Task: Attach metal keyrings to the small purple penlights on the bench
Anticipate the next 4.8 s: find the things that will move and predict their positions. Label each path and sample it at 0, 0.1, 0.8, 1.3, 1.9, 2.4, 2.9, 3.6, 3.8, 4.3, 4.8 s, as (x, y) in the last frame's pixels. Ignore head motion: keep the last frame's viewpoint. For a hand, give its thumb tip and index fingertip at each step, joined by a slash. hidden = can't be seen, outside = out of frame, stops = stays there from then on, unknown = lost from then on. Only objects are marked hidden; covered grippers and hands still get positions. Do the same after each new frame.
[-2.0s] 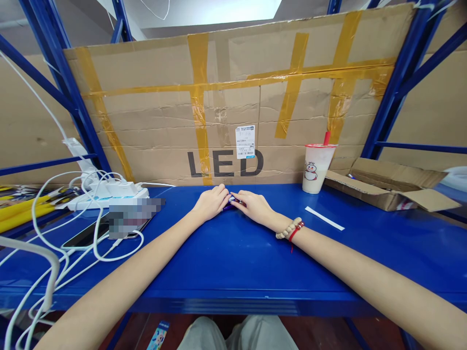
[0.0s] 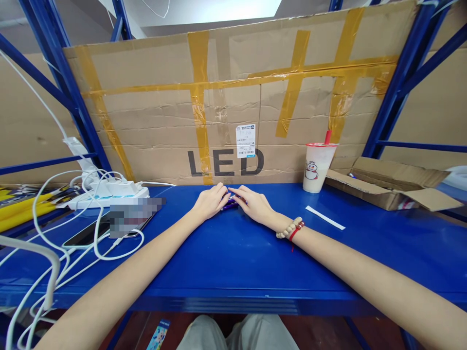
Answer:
left hand: (229, 193)/(225, 195) (230, 194)/(225, 196) (233, 197)/(227, 196) (230, 194)/(225, 196) (229, 194)/(225, 198) (231, 196)/(226, 199) (232, 197)/(227, 199) (232, 197)/(228, 195) (232, 198)/(228, 194) (232, 198)/(229, 196) (237, 209)/(229, 202)
right hand: (235, 198)/(228, 190) (235, 197)/(228, 188) (235, 199)/(229, 188) (233, 199)/(228, 192) (232, 202)/(230, 198) (232, 204)/(233, 203) (234, 203)/(234, 205) (237, 194)/(237, 200) (237, 193)/(237, 199) stops

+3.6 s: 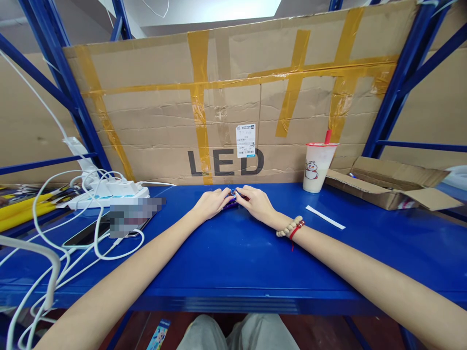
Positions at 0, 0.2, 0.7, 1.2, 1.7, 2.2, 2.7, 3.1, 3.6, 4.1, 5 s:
left hand: (232, 197)/(228, 195) (233, 198)/(228, 194) (232, 198)/(229, 196) (237, 208)/(229, 201) (235, 202)/(230, 202) (240, 206)/(233, 209) (236, 203)/(228, 206) (235, 200)/(229, 204) (235, 198)/(230, 204) (236, 199)/(232, 204) (236, 195)/(234, 201)
right hand: (237, 194)/(237, 200) (237, 193)/(237, 199) (237, 191)/(235, 194) (237, 192)/(236, 196) (237, 195)/(236, 199) (239, 196)/(238, 199) (237, 199)/(237, 201) (236, 197)/(235, 198) (237, 193)/(235, 197) (236, 192)/(232, 194) (238, 190)/(232, 191)

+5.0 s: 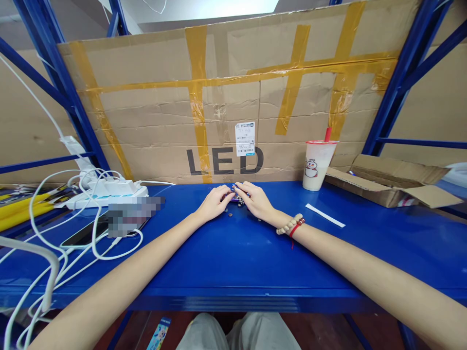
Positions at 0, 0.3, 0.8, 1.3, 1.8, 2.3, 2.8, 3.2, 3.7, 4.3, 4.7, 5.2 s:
bunch of metal keyrings: (239, 201) (240, 201) (240, 202) (240, 202) (243, 199) (246, 200) (244, 201) (250, 199) (248, 197) (248, 200) (243, 203) (240, 206)
left hand: (235, 194)/(233, 199) (236, 193)/(234, 200) (235, 191)/(234, 192) (236, 193)/(234, 200) (237, 201)/(233, 203) (237, 215)/(244, 202) (236, 209)/(245, 201) (249, 222)/(265, 218) (251, 231)/(263, 224) (249, 218)/(250, 218) (222, 191)/(226, 192) (221, 196)/(222, 195)
right hand: (237, 188)/(232, 189) (238, 188)/(232, 189) (237, 188)/(233, 190) (238, 188)/(233, 189) (247, 187)/(243, 191) (258, 186)/(254, 181) (247, 187)/(249, 201) (251, 181)/(249, 197) (250, 182)/(248, 197) (251, 181)/(248, 196) (233, 205)/(239, 207) (232, 212)/(232, 207)

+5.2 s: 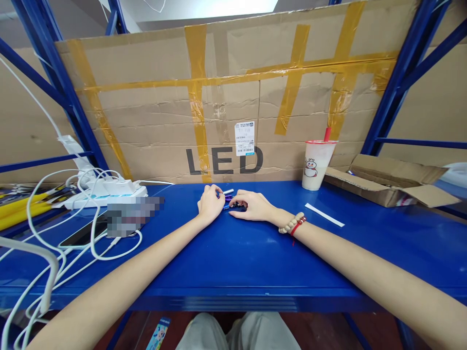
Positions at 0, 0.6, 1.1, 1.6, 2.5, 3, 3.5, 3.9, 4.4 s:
left hand: (221, 195)/(222, 194) (229, 196)/(226, 206) (231, 196)/(229, 207) (232, 191)/(234, 195) (230, 198)/(231, 194) (223, 197)/(225, 194) (225, 197)/(225, 193) (225, 197)/(222, 193) (229, 196)/(226, 196)
right hand: (232, 212)/(231, 207) (237, 204)/(236, 205) (239, 197)/(240, 199) (240, 194)/(240, 197) (239, 195)/(241, 199) (239, 200)/(240, 198) (235, 205)/(232, 196) (234, 206)/(230, 200) (234, 205)/(232, 203)

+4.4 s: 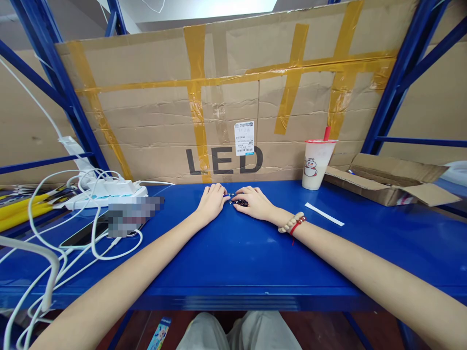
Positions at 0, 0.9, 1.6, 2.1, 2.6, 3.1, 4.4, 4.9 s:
right hand: (234, 205)/(232, 202) (231, 207)/(230, 207) (231, 207)/(233, 206) (231, 206)/(235, 206) (231, 206)/(236, 206) (231, 206)/(236, 205) (236, 191)/(234, 193) (234, 193)/(233, 195)

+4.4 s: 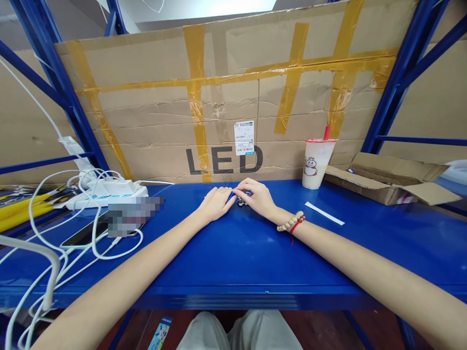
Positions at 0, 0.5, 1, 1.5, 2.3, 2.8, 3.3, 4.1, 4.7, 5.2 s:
left hand: (237, 196)/(233, 196) (235, 196)/(233, 192) (235, 198)/(233, 197) (228, 191)/(223, 194) (230, 194)/(226, 197) (229, 193)/(226, 197) (231, 194)/(226, 198) stops
right hand: (236, 190)/(234, 192) (234, 192)/(234, 194) (233, 195)/(234, 196) (236, 201)/(234, 193) (230, 211)/(227, 195) (233, 205)/(229, 196) (236, 202)/(234, 202) (234, 204)/(234, 202) (234, 202)/(237, 204) (231, 203)/(237, 205)

